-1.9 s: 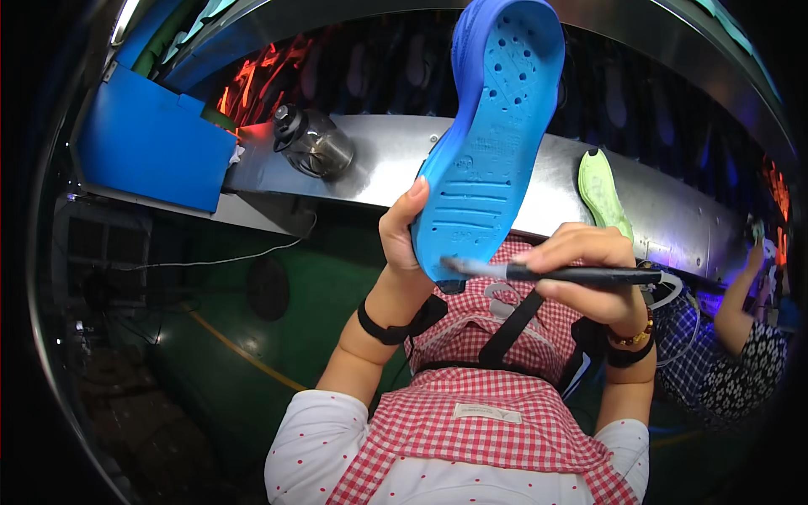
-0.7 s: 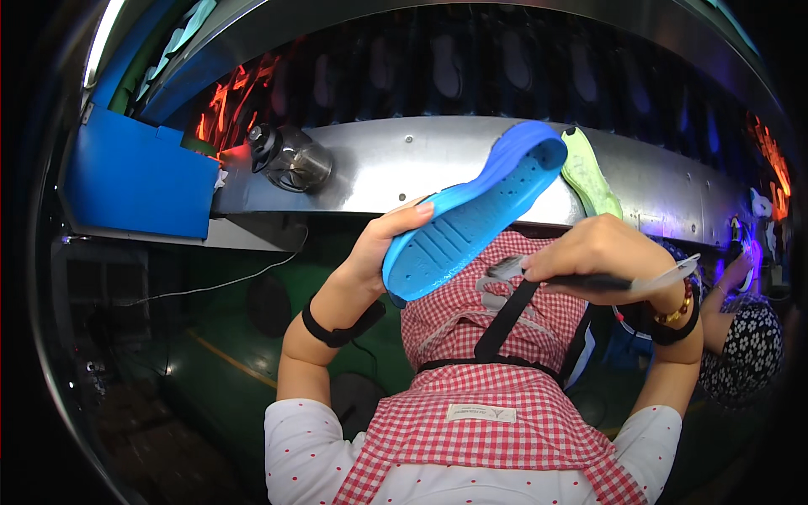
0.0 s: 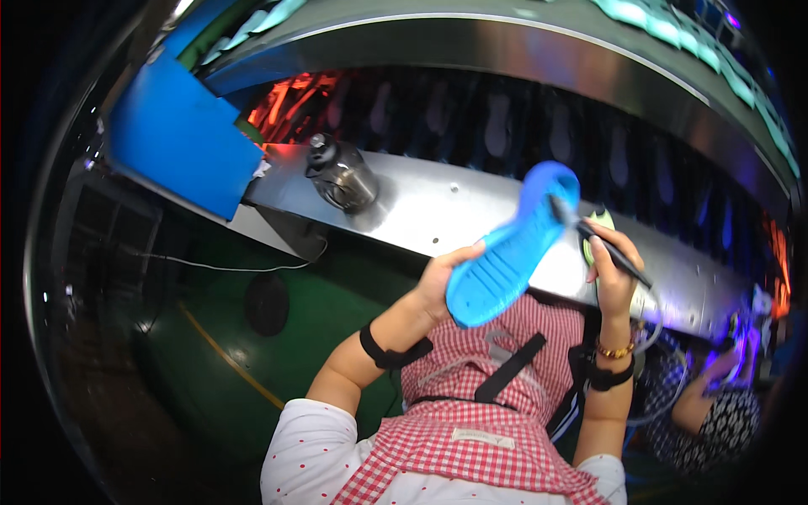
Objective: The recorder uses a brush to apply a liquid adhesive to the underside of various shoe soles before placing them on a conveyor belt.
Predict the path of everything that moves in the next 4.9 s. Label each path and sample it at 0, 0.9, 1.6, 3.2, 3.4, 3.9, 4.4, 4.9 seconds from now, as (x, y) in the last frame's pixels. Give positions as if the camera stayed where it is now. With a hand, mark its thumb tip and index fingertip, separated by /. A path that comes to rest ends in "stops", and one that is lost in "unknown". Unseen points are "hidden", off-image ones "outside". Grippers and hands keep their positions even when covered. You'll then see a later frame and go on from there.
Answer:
blue shoe sole: (515, 246) (272, 15) stops
black glue brush with tube: (603, 242) (620, 288) (617, 282) (624, 298) (622, 284) stops
mint shoe sole: hidden outside outside outside outside (314, 1) outside (367, 5)
left hand: (477, 246)/(507, 247) (615, 457)/(610, 450) unknown
right hand: (595, 241)/(594, 226) (634, 296)/(632, 282) (627, 282)/(621, 272) (630, 300)/(622, 289) (629, 294)/(620, 285) (590, 252)/(583, 247) (583, 244)/(578, 238) (627, 283)/(625, 268)

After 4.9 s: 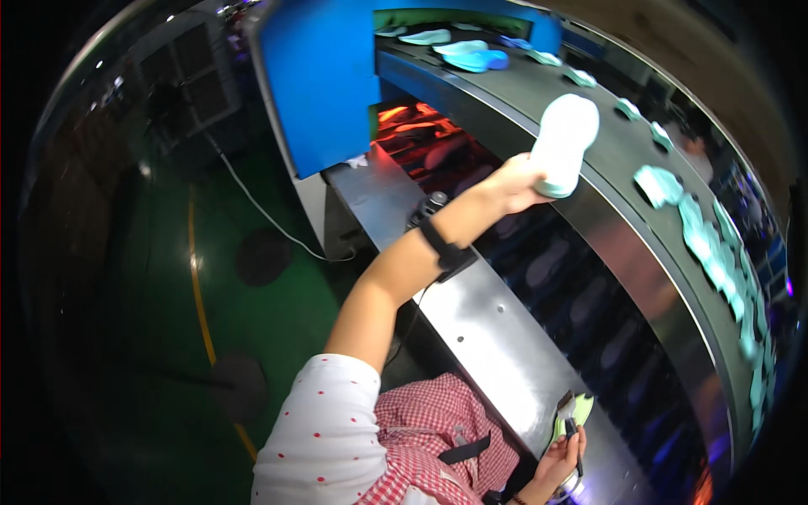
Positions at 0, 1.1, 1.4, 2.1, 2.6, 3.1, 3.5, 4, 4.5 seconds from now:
black glue brush with tube: (572, 436) (559, 406) (516, 440) (533, 460) (553, 452) (533, 468) (525, 465) (541, 477) (537, 489)
mint shoe sole: (563, 144) (518, 420) (511, 390) (524, 401) (522, 373) (530, 374) (576, 390) (557, 446) (534, 432)
left hand: (547, 168)/(552, 160) (494, 370)/(532, 398) (489, 350)/(520, 368) (489, 347)/(541, 375) (470, 327)/(535, 338) (483, 325)/(546, 344) (509, 379)/(543, 389) (522, 417)/(528, 424) (502, 393)/(511, 405)
right hand: (579, 437)/(582, 426) (552, 402)/(555, 392) (506, 439)/(512, 427) (517, 460)/(522, 445) (528, 460)/(537, 447) (516, 468)/(522, 454) (513, 470)/(519, 456) (522, 485)/(524, 474) (527, 486)/(530, 477)

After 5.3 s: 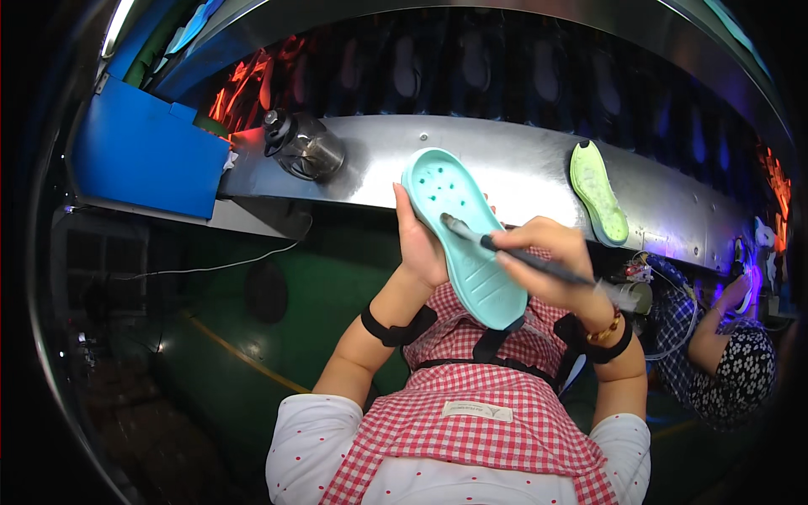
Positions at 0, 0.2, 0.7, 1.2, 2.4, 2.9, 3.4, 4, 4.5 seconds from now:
black glue brush with tube: (524, 258) (526, 318) (549, 261) (546, 292) (546, 271) (567, 309) (587, 281) (603, 240) (632, 241)
mint shoe sole: (463, 239) (426, 220) (427, 213) (406, 199) (470, 132) (510, 221) (490, 224) (490, 182) (222, 4)
left hand: (390, 187)/(468, 176) (349, 188)/(429, 164) (328, 188)/(415, 144) (304, 173)/(396, 130) (401, 168)/(454, 147) (465, 206)/(502, 209) (463, 212)/(488, 211) (418, 200)/(462, 186) (235, 17)/outside
right hand: (509, 263)/(503, 243) (514, 312)/(507, 299) (523, 287)/(516, 265) (529, 306)/(520, 283) (528, 290)/(519, 268) (552, 312)/(529, 301) (569, 288)/(551, 272) (607, 236)/(599, 215) (628, 234)/(624, 218)

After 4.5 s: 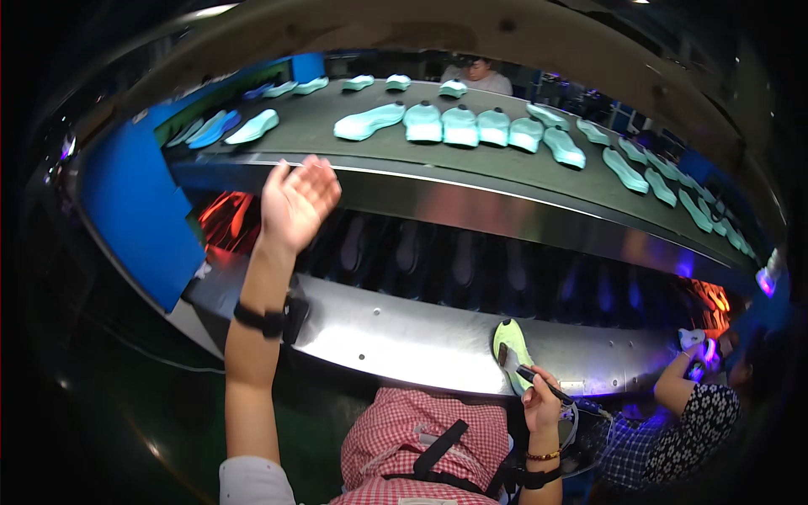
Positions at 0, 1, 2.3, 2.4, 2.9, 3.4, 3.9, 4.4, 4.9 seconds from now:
black glue brush with tube: (537, 380) (539, 338) (572, 316) (569, 328) (529, 360) stops
blue-framed chair with wooden seat: hidden hidden (561, 477) (561, 477) (561, 477) (561, 477) outside outside outside
left hand: (282, 166)/(313, 162) (319, 193)/(353, 193) unknown
right hand: (537, 378)/(534, 368) (520, 345)/(516, 339) (551, 327)/(547, 322) (551, 339)/(548, 334) (526, 363)/(521, 362) (531, 488)/(528, 489) outside outside outside

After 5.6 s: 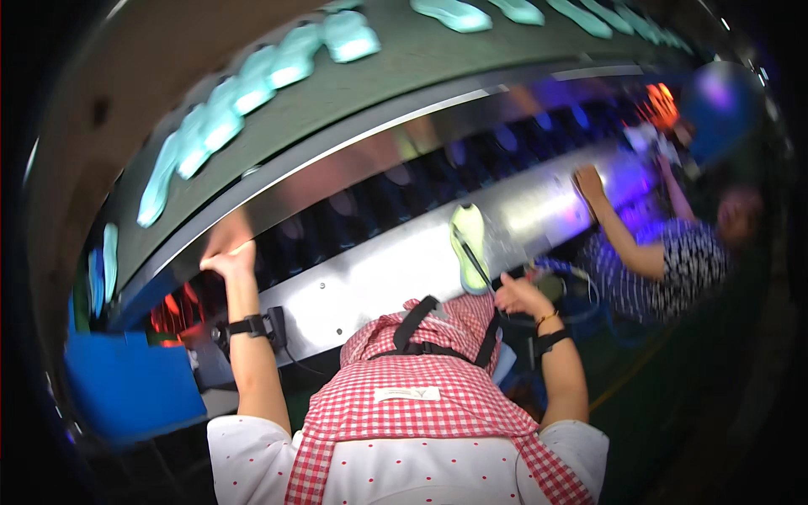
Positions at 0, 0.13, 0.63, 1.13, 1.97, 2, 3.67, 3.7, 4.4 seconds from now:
black glue brush with tube: (472, 259) (472, 259) (474, 255) (489, 252) (498, 245) (497, 244) (367, 229) (366, 225) (354, 296)
mint shoe sole: (158, 181) (158, 181) (158, 181) (160, 191) hidden hidden (356, 275) (356, 274) (338, 277)
left hand: (195, 262)/(221, 214) (199, 256)/(222, 208) (219, 243)/(248, 226) (155, 194)/(143, 189) (206, 153)/(203, 137) (211, 152)/(209, 136) (295, 262)/(351, 240) (297, 262)/(352, 240) (278, 272)/(326, 246)
right hand: (507, 276)/(501, 299) (499, 275)/(483, 306) (500, 276)/(489, 281) (511, 236)/(502, 238) (512, 243)/(503, 238) (513, 243)/(504, 238) (369, 231)/(365, 220) (367, 229)/(364, 218) (362, 300)/(354, 288)

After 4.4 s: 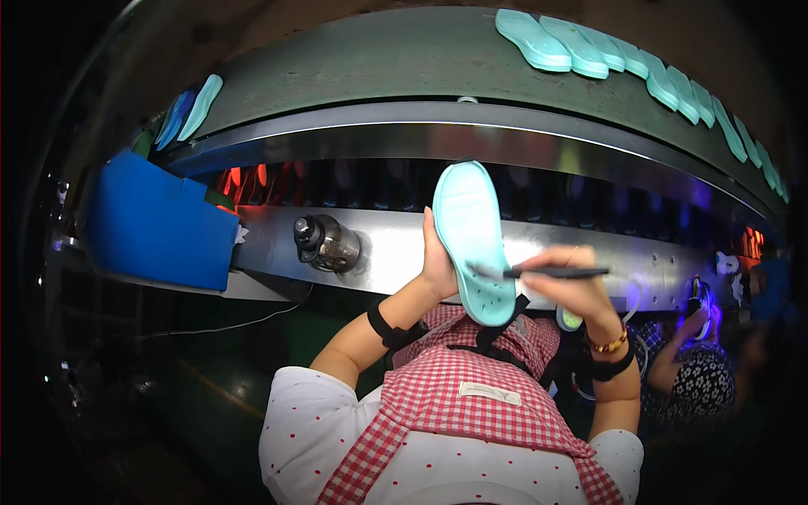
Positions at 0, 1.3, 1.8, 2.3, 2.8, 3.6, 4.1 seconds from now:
black glue brush with tube: (540, 271) (562, 279) (552, 298) (571, 328) (567, 343) (482, 319) (480, 362)
mint shoe sole: (473, 242) (455, 199) (509, 191) (545, 266) (499, 271) (442, 267) (422, 259)
left hand: (426, 209)/(486, 210) (380, 198)/(471, 168) (462, 222)/(511, 209) (500, 259)/(528, 266) (450, 259)/(484, 258) (381, 230)/(455, 225) (346, 230)/(431, 199)
right hand: (528, 277)/(523, 263) (549, 292)/(549, 274) (549, 307)/(545, 289) (558, 346)/(553, 335) (557, 344)/(553, 335) (478, 322)/(475, 310) (472, 354)/(466, 343)

